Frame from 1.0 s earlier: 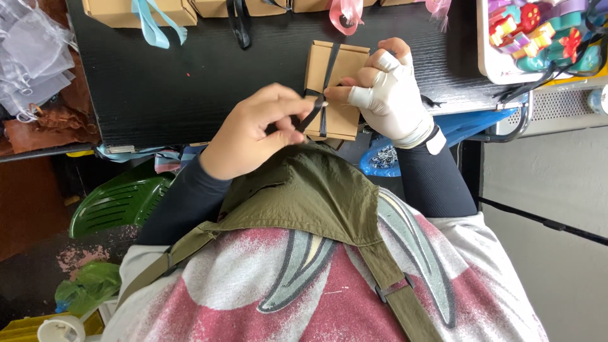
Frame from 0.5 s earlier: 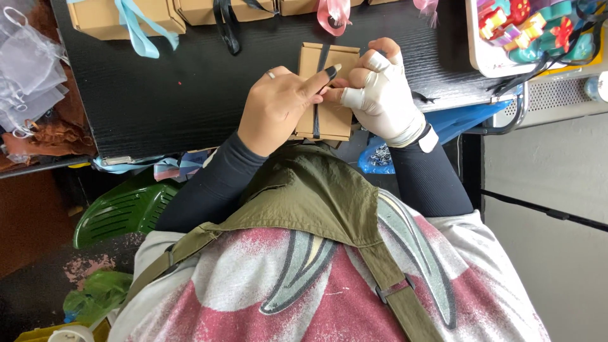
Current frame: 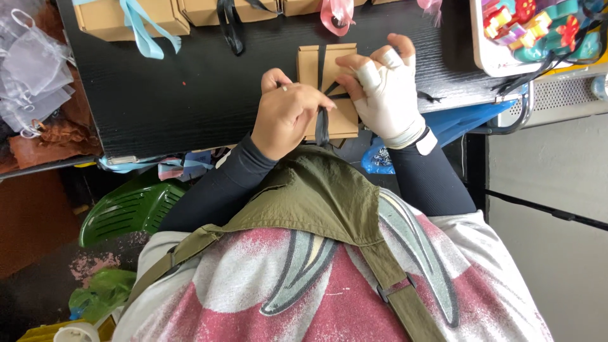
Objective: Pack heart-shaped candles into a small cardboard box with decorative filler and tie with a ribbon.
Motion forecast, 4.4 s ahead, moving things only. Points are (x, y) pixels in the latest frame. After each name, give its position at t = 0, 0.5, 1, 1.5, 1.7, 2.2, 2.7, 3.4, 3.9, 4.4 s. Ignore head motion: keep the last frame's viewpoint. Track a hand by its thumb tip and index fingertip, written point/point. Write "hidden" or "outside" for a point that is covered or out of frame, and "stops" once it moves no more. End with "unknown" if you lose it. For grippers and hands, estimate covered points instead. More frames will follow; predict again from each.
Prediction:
small brown cardboard box: (328, 91) (325, 91) (323, 89) (322, 95) (325, 94) (326, 92) (327, 91) (327, 91) (331, 90) (144, 2)
black ribbon: (325, 95) (325, 107) (321, 95) (316, 101) (321, 95) (321, 97) (318, 97) (318, 96) (325, 98) (129, 6)
left hand: (314, 100)/(318, 109) (324, 98)/(341, 79) (315, 91)/(325, 76) (318, 97)/(325, 93) (330, 96)/(308, 71) (325, 101)/(294, 48) (273, 93)/(255, 67) (281, 99)/(270, 71) (313, 145)/(332, 60) (210, 66)/outside
right hand: (341, 79)/(343, 66) (354, 88)/(362, 90) (329, 137)/(343, 136) (327, 95)/(347, 93) (328, 97)/(353, 79) (338, 93)/(342, 88) (370, 87)/(375, 93) (426, 79)/(410, 80) (405, 77)/(407, 69) (416, 78)/(423, 63)

